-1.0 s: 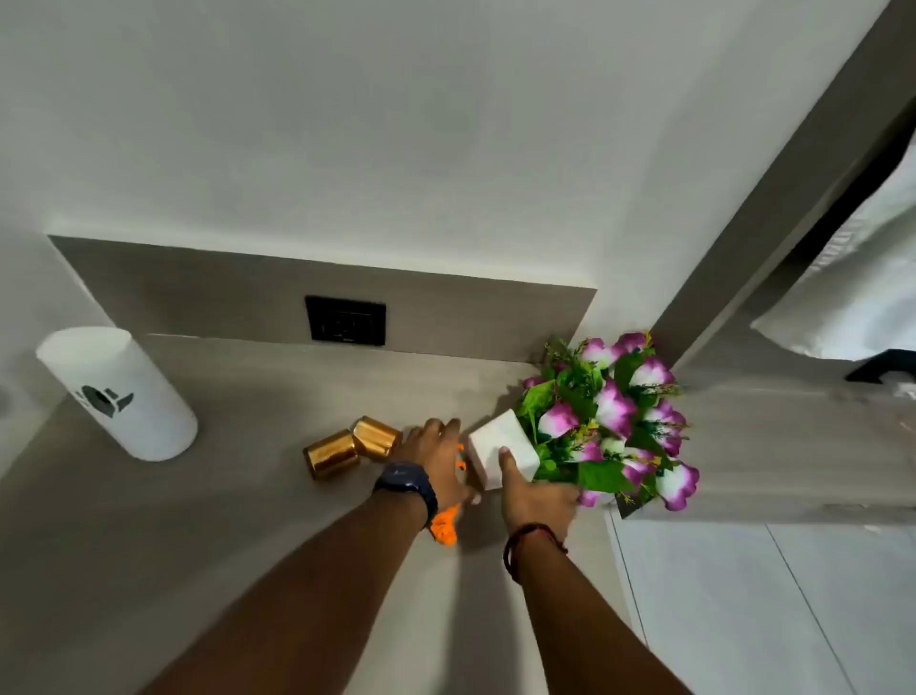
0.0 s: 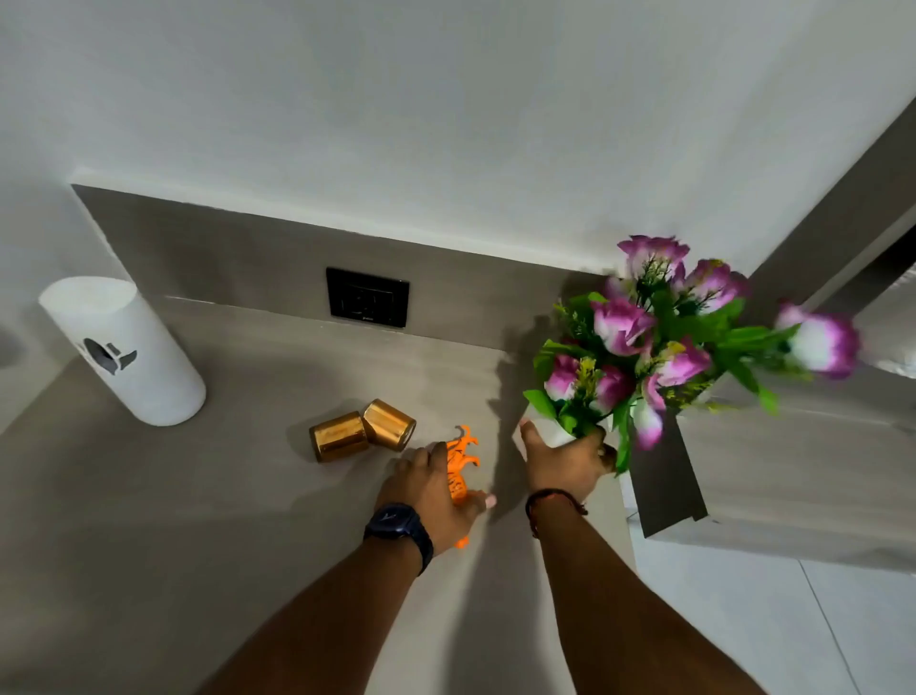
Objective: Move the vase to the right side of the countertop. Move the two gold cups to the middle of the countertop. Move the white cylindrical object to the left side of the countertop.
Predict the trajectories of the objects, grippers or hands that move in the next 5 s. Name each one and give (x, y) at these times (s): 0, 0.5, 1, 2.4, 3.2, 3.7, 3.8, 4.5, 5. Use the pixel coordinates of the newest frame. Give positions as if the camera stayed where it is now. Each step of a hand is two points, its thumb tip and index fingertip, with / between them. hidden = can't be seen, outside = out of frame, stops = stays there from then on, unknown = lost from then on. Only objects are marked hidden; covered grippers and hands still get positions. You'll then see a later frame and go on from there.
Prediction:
white vase with pink flowers: (630, 365) (622, 348) (615, 333) (614, 341) stops
orange toy tiger: (459, 480) (457, 470) (466, 468) (489, 443) stops
gold candle cup: (339, 437) (339, 437) (339, 437) (339, 437) (341, 415) (339, 401) stops
gold candle cup: (389, 424) (389, 424) (389, 424) hidden (387, 408) (409, 407) stops
white cylindrical dispenser: (126, 353) (126, 353) (126, 353) (126, 353) (126, 353) (126, 353) (126, 353) (129, 339) (119, 278)
left hand: (491, 497)/(445, 444) (483, 491)/(434, 443) (467, 473)/(446, 476) (448, 400)/(414, 384) (351, 437)/(344, 411) (360, 416)/(341, 388) (362, 429)/(330, 373) (196, 375)/(134, 355) (180, 318)/(120, 291)

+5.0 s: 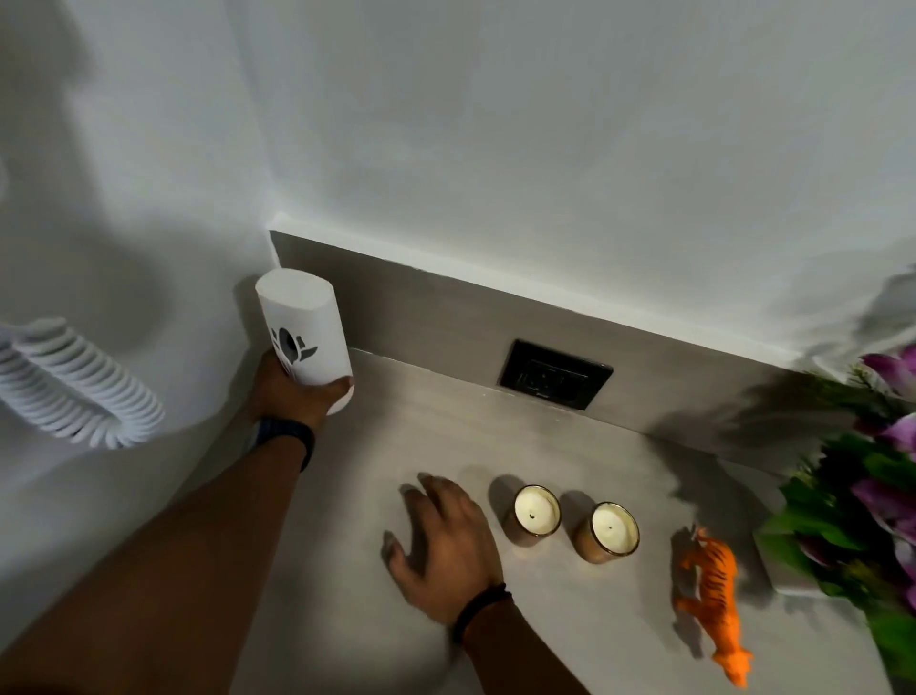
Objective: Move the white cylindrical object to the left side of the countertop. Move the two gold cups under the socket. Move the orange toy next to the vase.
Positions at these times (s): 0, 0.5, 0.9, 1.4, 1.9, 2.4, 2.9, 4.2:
white vase with pink flowers: (862, 509) (862, 509) (862, 509) (862, 509) (862, 509) (862, 509) (862, 509) (904, 482)
orange toy tiger: (717, 600) (717, 600) (717, 600) (717, 600) (717, 600) (717, 600) (717, 600) (700, 544)
gold candle cup: (531, 516) (531, 516) (531, 516) (531, 516) (505, 467) (478, 399) stops
gold candle cup: (607, 533) (607, 533) (607, 533) (607, 533) (594, 490) (589, 433) stops
white cylindrical dispenser: (306, 338) (292, 316) stops
left hand: (354, 382)/(297, 345) (340, 359)/(282, 326) (368, 402)/(279, 372) (564, 587)/(521, 498) (525, 491)/(501, 448) (496, 417)/(475, 389) (525, 453)/(445, 386) (721, 549)/(694, 561)
right hand: (389, 536)/(405, 486) (384, 549)/(403, 485) (403, 589)/(414, 524) (588, 602)/(648, 580) (563, 489)/(605, 475) (561, 432)/(601, 421) (581, 454)/(636, 444) (792, 596)/(830, 601)

